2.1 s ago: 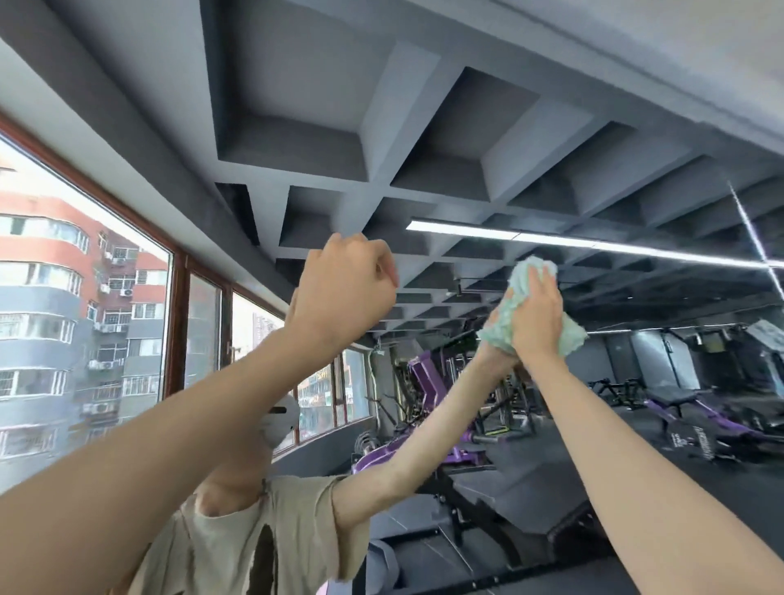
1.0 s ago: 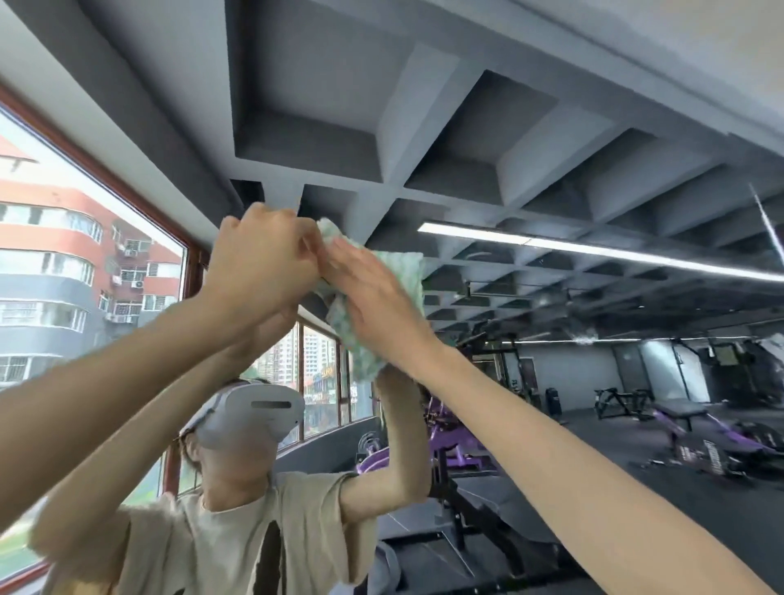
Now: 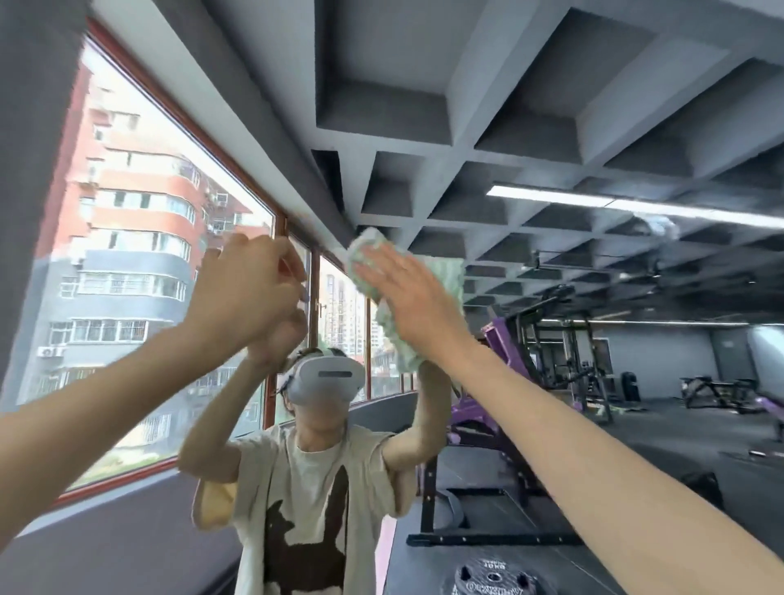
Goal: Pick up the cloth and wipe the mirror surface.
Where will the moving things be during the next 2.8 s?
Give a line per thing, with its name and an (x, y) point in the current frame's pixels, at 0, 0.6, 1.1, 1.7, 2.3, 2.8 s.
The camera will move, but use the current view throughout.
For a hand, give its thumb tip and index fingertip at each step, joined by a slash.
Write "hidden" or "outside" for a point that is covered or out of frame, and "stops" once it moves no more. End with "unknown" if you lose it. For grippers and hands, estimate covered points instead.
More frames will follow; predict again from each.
light green cleaning cloth: (408, 292) (398, 240) (314, 236) (151, 286) (141, 205) (159, 260)
left hand: (286, 279)/(303, 275) (144, 294)/(166, 293) outside/(31, 268) outside outside outside
right hand: (403, 296)/(359, 254) (396, 235)/(390, 180) (297, 236)/(276, 178) (122, 295)/(41, 249) (112, 188)/(59, 149) (137, 267)/(76, 221)

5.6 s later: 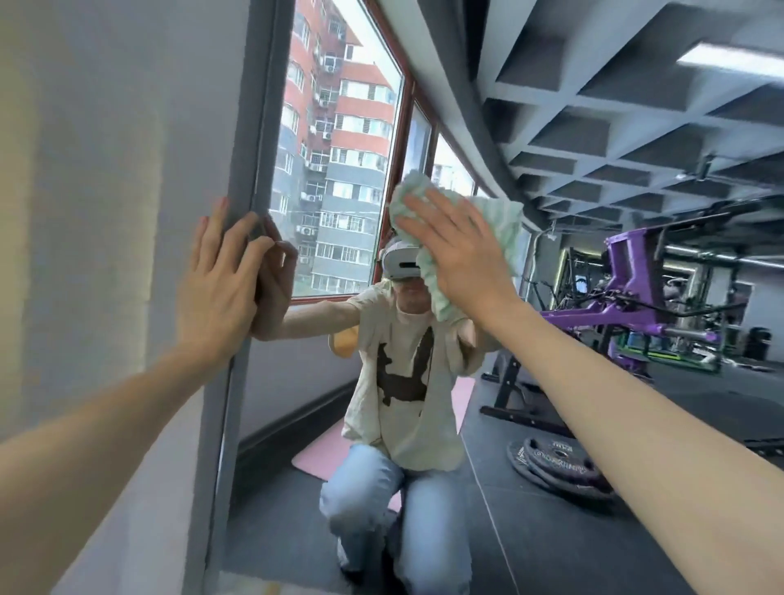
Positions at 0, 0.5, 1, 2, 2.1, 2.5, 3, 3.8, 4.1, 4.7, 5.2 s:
light green cleaning cloth: (457, 240) (496, 183) (538, 122) (446, 206) (404, 269) (402, 271) (319, 429) (330, 388) (295, 535) (585, 214) (613, 286)

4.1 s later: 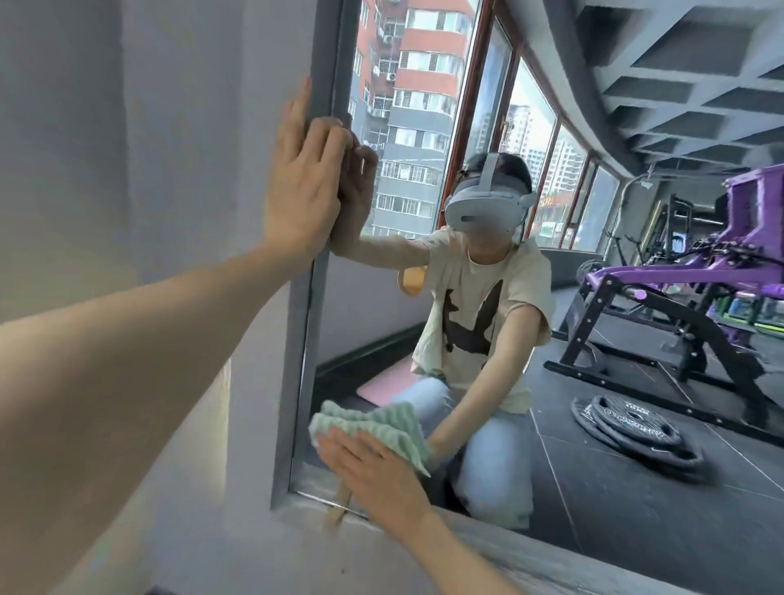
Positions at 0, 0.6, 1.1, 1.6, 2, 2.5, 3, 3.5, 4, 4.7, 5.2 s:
light green cleaning cloth: (371, 438) (775, 72) outside (736, 309) outside outside outside outside outside outside outside
left hand: (335, 147)/(339, 141) (379, 55)/outside (523, 218)/(552, 177) (701, 279)/(716, 246) outside outside (777, 149)/outside outside outside outside outside
right hand: (362, 470)/(335, 441) (763, 78)/outside outside (689, 310)/(742, 243) outside outside outside outside outside outside outside

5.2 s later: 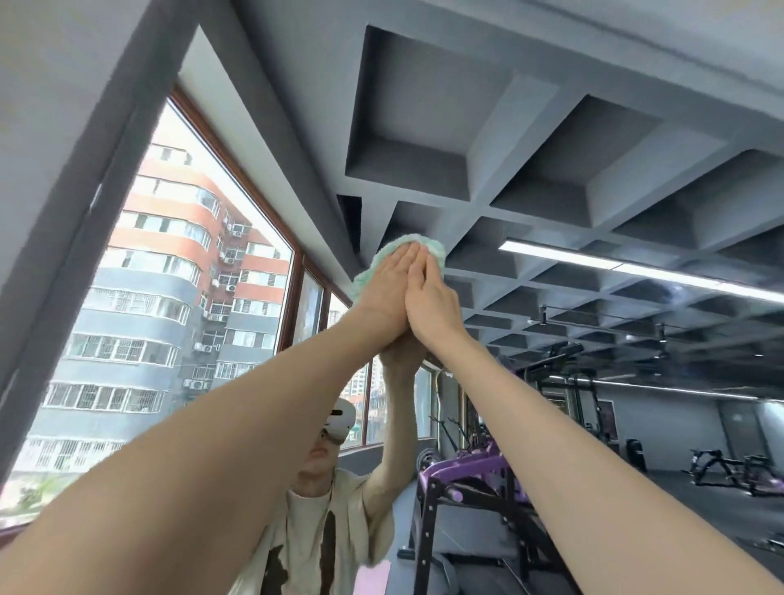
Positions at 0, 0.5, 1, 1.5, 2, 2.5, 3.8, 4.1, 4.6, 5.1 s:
light green cleaning cloth: (399, 272) (298, 271) (303, 332) (244, 342) (290, 301) (292, 438) outside outside outside outside
left hand: (420, 282)/(420, 239) (323, 267)/(322, 240) (317, 352)/(319, 304) (255, 353)/(259, 291) (317, 290)/(308, 249) (316, 458)/(331, 412) outside outside outside outside
right hand: (417, 258)/(425, 244) (311, 257)/(320, 244) (305, 348)/(319, 319) (427, 401)/(411, 391) (443, 392)/(423, 380) (463, 528)/(435, 480) outside outside outside outside

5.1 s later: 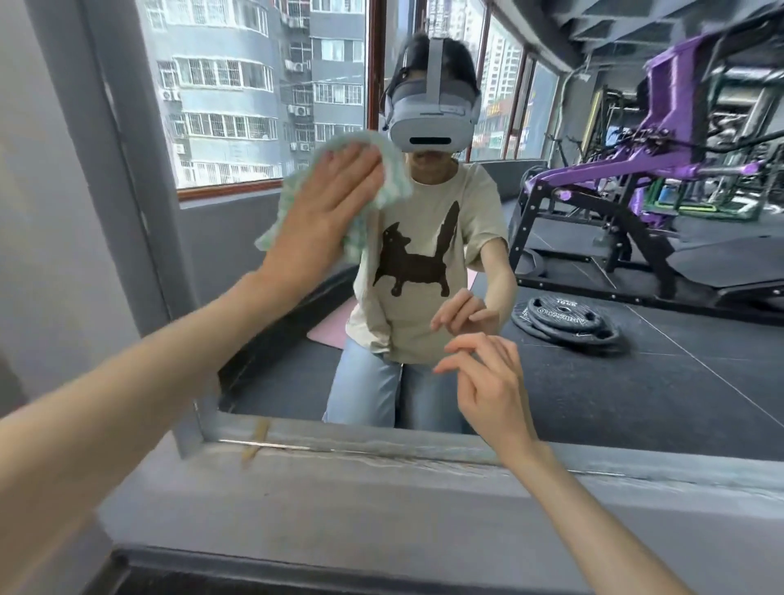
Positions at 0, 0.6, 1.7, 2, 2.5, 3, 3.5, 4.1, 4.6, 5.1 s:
light green cleaning cloth: (338, 194) (356, 314) (435, 72) (466, 387) (620, 234) (716, 9) (524, 210) (533, 240) (539, 422) (674, 199)
left hand: (360, 248)/(379, 213) (370, 328)/(402, 308) (439, 91)/outside (459, 412)/(495, 412) (635, 263)/(664, 254) (733, 15)/outside (538, 217)/(621, 187) (539, 263)/(612, 226) (555, 446)/(588, 434) (635, 229)/(739, 176)
right hand: (469, 356)/(445, 366) (504, 371)/(474, 373) (653, 269)/(612, 246) (662, 324)/(623, 303) outside/(753, 259) outside outside (770, 326)/(717, 307) (742, 366)/(702, 352) outside

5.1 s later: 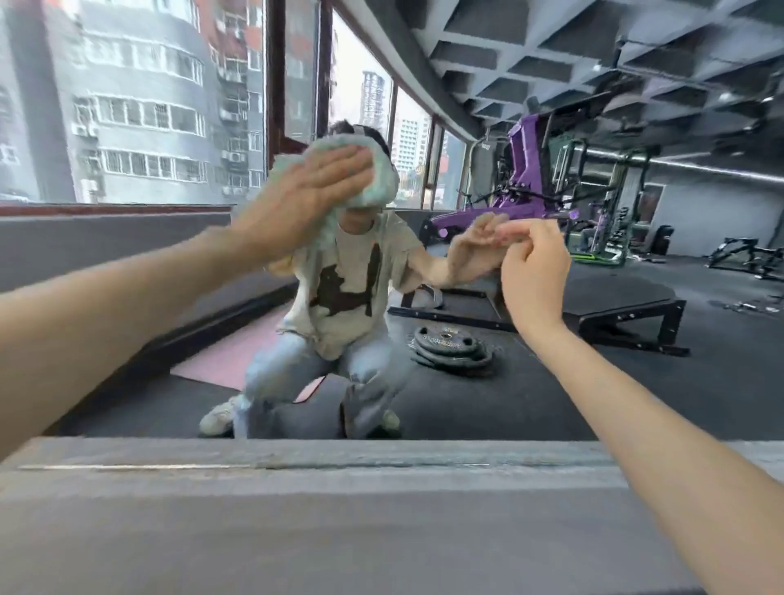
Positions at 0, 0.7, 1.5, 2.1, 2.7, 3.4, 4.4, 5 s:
light green cleaning cloth: (333, 182) outside (527, 55) (483, 154) (476, 160) (424, 191) (419, 277) (421, 351)
left hand: (321, 212)/(368, 161) outside (562, 91)/(585, 34) (481, 172)/(550, 153) (496, 191)/(534, 179) (433, 207)/(477, 184) (441, 281)/(458, 256) (433, 359)/(464, 334)
right hand: (523, 249)/(496, 235) outside outside outside outside (562, 82)/(535, 80) (536, 193)/(508, 191) (585, 260)/(556, 256)

